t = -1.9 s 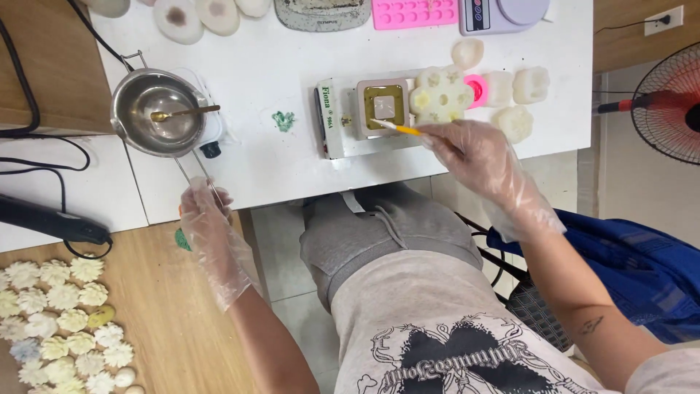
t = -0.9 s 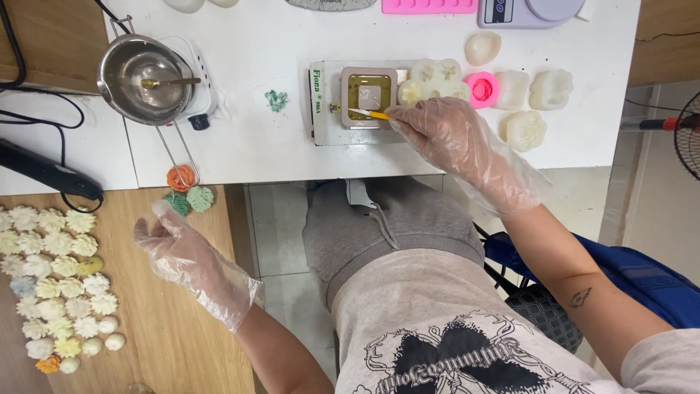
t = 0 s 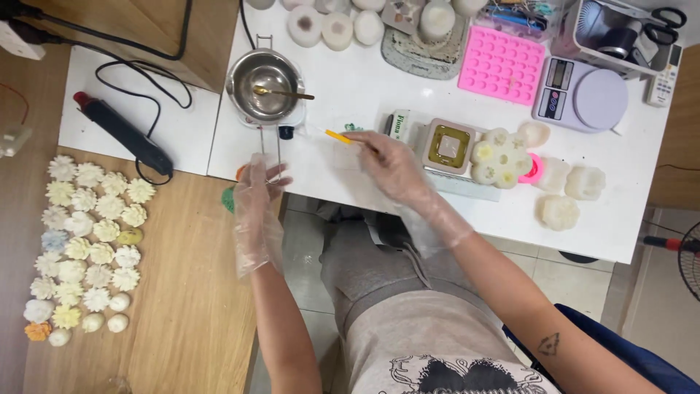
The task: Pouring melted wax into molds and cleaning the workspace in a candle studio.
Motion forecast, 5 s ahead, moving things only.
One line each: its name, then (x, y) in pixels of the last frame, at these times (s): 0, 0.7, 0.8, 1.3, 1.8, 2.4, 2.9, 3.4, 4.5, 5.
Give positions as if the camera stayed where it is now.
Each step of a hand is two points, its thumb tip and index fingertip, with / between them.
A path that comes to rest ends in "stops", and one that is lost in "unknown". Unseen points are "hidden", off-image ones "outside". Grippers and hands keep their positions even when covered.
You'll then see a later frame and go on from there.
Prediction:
yellow-handled palette knife: (337, 137) (302, 131) (304, 133) (297, 110) (317, 122) (380, 157) (531, 134) (515, 133) (465, 112) (483, 121)
left hand: (257, 158)/(267, 158) (274, 156)/(293, 154) (275, 155)/(294, 153) (270, 156)/(289, 156) (271, 160)/(287, 159) (273, 157)/(291, 157) (262, 156)/(269, 163) (282, 185)/(260, 179) (399, 208)/(377, 198) (399, 210)/(380, 196)
right hand: (359, 154)/(348, 140) (330, 155)/(311, 130) (332, 158)/(316, 132) (314, 125)/(307, 107) (344, 146)/(327, 121) (400, 179)/(390, 160) (549, 147)/(543, 139) (533, 143)/(533, 133) (483, 104)/(477, 96) (500, 114)/(494, 106)

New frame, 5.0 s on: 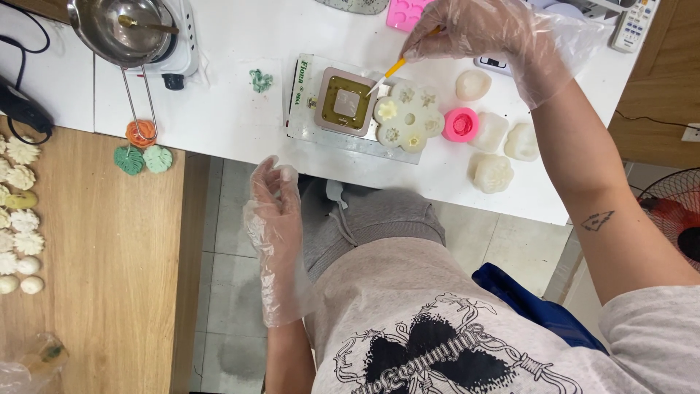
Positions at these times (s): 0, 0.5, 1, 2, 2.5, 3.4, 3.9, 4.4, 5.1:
yellow-handled palette knife: (395, 68) (401, 93) (377, 105) (368, 115) (370, 109) (367, 113) (369, 114) stops
left hand: (288, 176)/(271, 160) (306, 168)/(287, 149) (327, 154)/(301, 128) (335, 156)/(309, 123) stops
right hand: (412, 58)/(407, 48) (424, 99)/(419, 95) (394, 122)/(393, 106) (383, 131)/(383, 117) (386, 124)/(384, 110) (381, 129)/(383, 115) (385, 129)/(384, 118) (392, 127)/(391, 114) (392, 131)/(392, 121)

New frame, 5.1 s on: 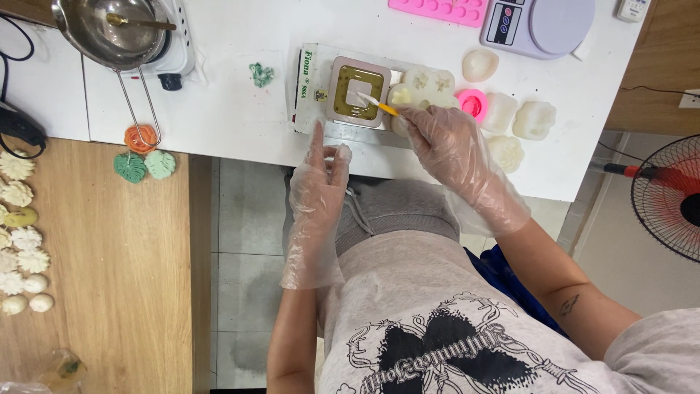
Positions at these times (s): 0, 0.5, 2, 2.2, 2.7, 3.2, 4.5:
yellow-handled palette knife: (387, 108) (381, 97) (386, 106) (388, 102) (304, 87) (203, 60) (229, 76)
steel melting pot with wire handle: (113, 22) (113, 22) (113, 22) (113, 22) (113, 22) (151, 15) (155, 3)
left hand: (345, 152)/(315, 121) (344, 152)/(314, 121) (344, 152)/(313, 120) (343, 153)/(314, 120) (131, 138)/(71, 131) (190, 109)/(216, 110) (196, 95)/(218, 95)
right hand: (407, 124)/(406, 113) (399, 112)/(395, 95) (407, 119)/(405, 110) (410, 114)/(406, 101) (336, 92)/(324, 91) (218, 75)/(213, 64) (246, 89)/(237, 71)

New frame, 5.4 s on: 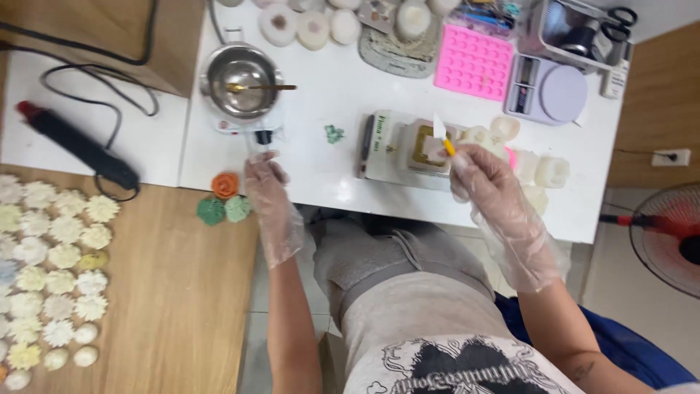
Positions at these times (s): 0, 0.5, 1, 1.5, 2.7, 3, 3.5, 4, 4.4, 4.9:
yellow-handled palette knife: (447, 146) (491, 151) (456, 154) (451, 151) (451, 150) (454, 149) (454, 148) (456, 148) (418, 141) (274, 126)
left hand: (255, 156)/(273, 156) (228, 169)/(219, 169) (344, 171)/(322, 163) (413, 165)/(395, 147) (412, 164)/(395, 147) (410, 164)/(394, 148) (408, 164)/(395, 145) (408, 166)/(394, 145) (309, 154)/(285, 142) (272, 160)/(285, 156)
right hand: (458, 162)/(439, 163) (505, 161)/(502, 154) (467, 168)/(462, 159) (461, 169)/(462, 152) (459, 167)/(460, 153) (461, 166)/(462, 151) (460, 165)/(462, 150) (463, 161)/(455, 155) (441, 150)/(424, 150) (289, 136)/(283, 124)

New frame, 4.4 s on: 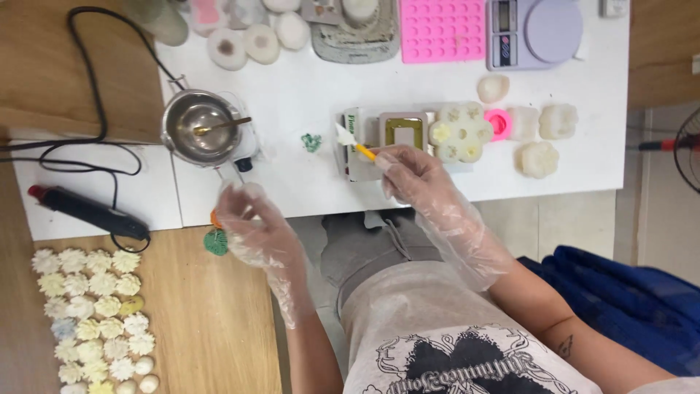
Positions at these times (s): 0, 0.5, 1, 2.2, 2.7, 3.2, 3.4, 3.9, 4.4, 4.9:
yellow-handled palette knife: (364, 151) (231, 160) (238, 159) (250, 140) (252, 137) (345, 195) (432, 143) (456, 107) (454, 112) (456, 114)
steel melting pot with wire handle: (201, 127) (216, 120) (217, 112) (217, 110) (224, 106) (215, 106) (209, 103) (196, 102) stops
left hand: (258, 186)/(235, 180) (248, 185)/(262, 177) (254, 174)/(268, 168) (257, 172)/(273, 168) (266, 170)/(279, 163) (253, 164)/(266, 162) (244, 159)/(255, 160) (226, 191)/(221, 202) (233, 232)/(225, 238) (235, 234)/(223, 242)
right hand: (387, 157)/(375, 157) (248, 166)/(239, 157) (260, 171)/(248, 158) (267, 148)/(258, 139) (273, 152)/(262, 134) (352, 206)/(346, 192) (450, 153)/(445, 146) (473, 111)/(473, 102) (469, 117)/(468, 109) (472, 118)/(471, 109)

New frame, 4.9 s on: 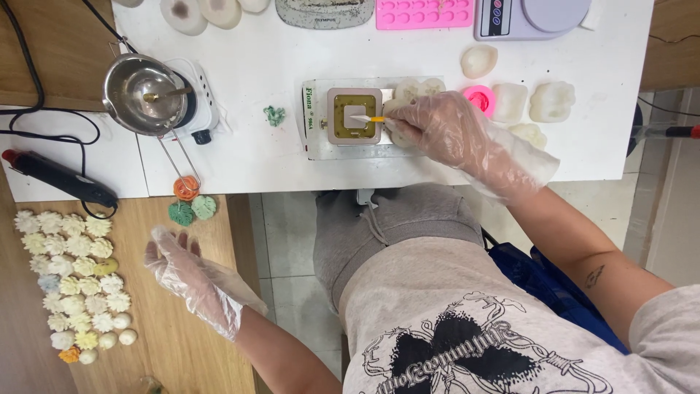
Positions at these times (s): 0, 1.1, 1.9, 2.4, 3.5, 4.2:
yellow-handled palette knife: (376, 119) (361, 124) (351, 124) (351, 130) (358, 121) (329, 145)
left hand: (156, 234)/(154, 238) (154, 243)/(155, 244) (160, 248)/(160, 248) (160, 245)/(160, 247) (160, 243)/(161, 243) (166, 228)/(163, 231)
right hand: (393, 125)/(394, 114) (377, 125)/(377, 115) (366, 130)/(359, 118) (365, 133)/(369, 123) (379, 124)/(372, 115) (349, 144)/(346, 146)

